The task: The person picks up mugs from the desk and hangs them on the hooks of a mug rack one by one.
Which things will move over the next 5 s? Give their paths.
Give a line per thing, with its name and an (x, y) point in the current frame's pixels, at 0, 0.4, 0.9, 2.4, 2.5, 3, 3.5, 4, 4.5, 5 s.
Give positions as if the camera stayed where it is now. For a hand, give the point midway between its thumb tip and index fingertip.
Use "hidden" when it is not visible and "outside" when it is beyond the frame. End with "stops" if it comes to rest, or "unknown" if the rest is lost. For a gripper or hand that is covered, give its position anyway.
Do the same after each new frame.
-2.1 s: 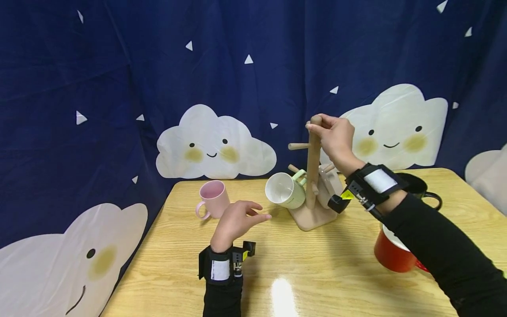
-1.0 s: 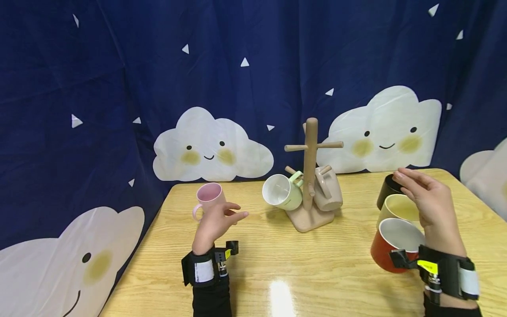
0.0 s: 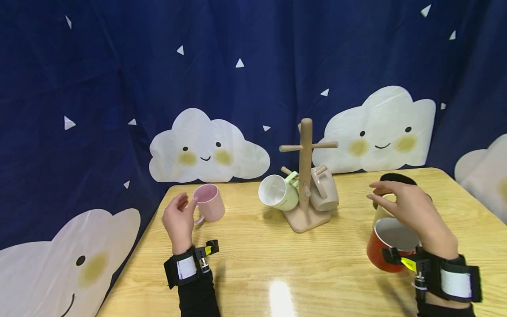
pink mug: (209, 203) (210, 203) (210, 205) (302, 217) (305, 223) (311, 231) (307, 224) (307, 222) (334, 205) (332, 203)
left hand: (196, 197) (198, 210) (195, 206) (276, 206) (279, 211) (286, 217) (282, 212) (284, 208) (256, 194) (259, 197)
right hand: (371, 195) (365, 194) (361, 196) (357, 198) (357, 198) (347, 187) (312, 202) (304, 209) (329, 192) (330, 188)

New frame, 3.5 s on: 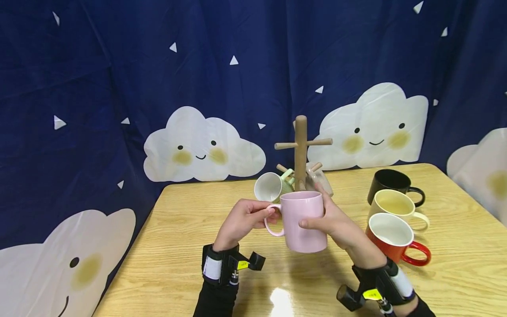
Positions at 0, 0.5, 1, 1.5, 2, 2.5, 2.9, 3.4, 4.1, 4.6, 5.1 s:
pink mug: (303, 221) (302, 219) (328, 202) (326, 200) (325, 200) (323, 201) (321, 203) (319, 203) (306, 206) stops
left hand: (278, 210) (280, 206) (252, 192) (255, 195) (258, 197) (261, 198) (262, 199) (264, 200) (266, 202) (266, 202) (259, 200)
right hand: (308, 199) (299, 206) (324, 189) (325, 185) (324, 186) (321, 188) (318, 189) (318, 193) (321, 204) (328, 194) (346, 179)

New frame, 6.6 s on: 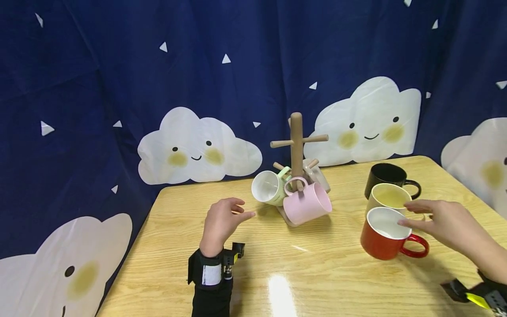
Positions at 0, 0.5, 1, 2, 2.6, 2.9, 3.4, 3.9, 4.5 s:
red mug: (385, 233) (385, 234) (377, 225) (286, 192) (273, 207) (272, 212) (270, 211) (257, 199) (256, 195)
left hand: (252, 209) (253, 208) (252, 207) (252, 205) (245, 193) (252, 184) (280, 197) (264, 187) (257, 183)
right hand: (401, 216) (418, 244) (413, 228) (319, 186) (304, 201) (303, 202) (300, 198) (330, 166) (347, 179)

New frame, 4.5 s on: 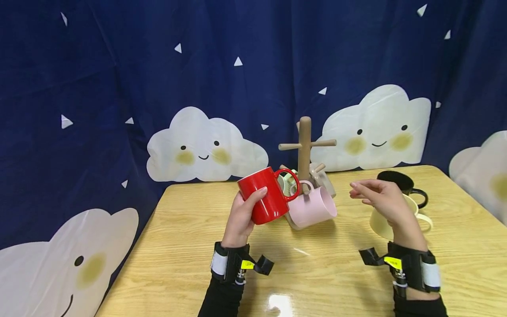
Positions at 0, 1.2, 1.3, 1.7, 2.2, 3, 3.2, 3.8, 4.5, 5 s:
red mug: (263, 195) (283, 170) stops
left hand: (264, 184) (277, 159) (279, 159) (279, 159) (273, 166) (226, 178) (237, 181) (263, 217) (268, 220) (268, 222)
right hand: (354, 184) (341, 191) (342, 191) (342, 191) (340, 193) (343, 193) (343, 193) (346, 194) (351, 181) (312, 116)

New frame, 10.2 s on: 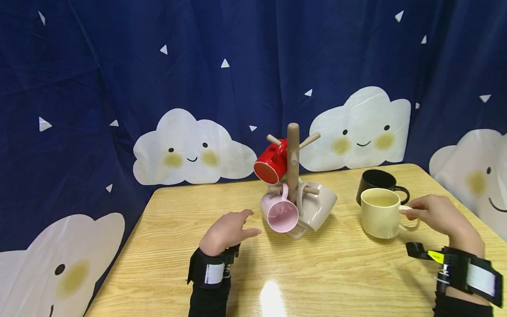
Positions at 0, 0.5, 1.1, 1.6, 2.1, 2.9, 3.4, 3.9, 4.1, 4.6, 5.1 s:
pale yellow mug: (380, 213) (365, 202) (287, 210) (281, 221) (285, 216) (269, 197) (285, 183) (282, 181) (283, 182) (293, 184) (292, 184)
left hand: (259, 223) (261, 221) (268, 206) (265, 190) (280, 196) (269, 183) (281, 169) (279, 167) (280, 169) (266, 178) (243, 189)
right hand: (404, 214) (395, 200) (316, 206) (310, 216) (309, 212) (353, 179) (350, 184) (347, 187) (346, 187) (344, 185) (354, 182)

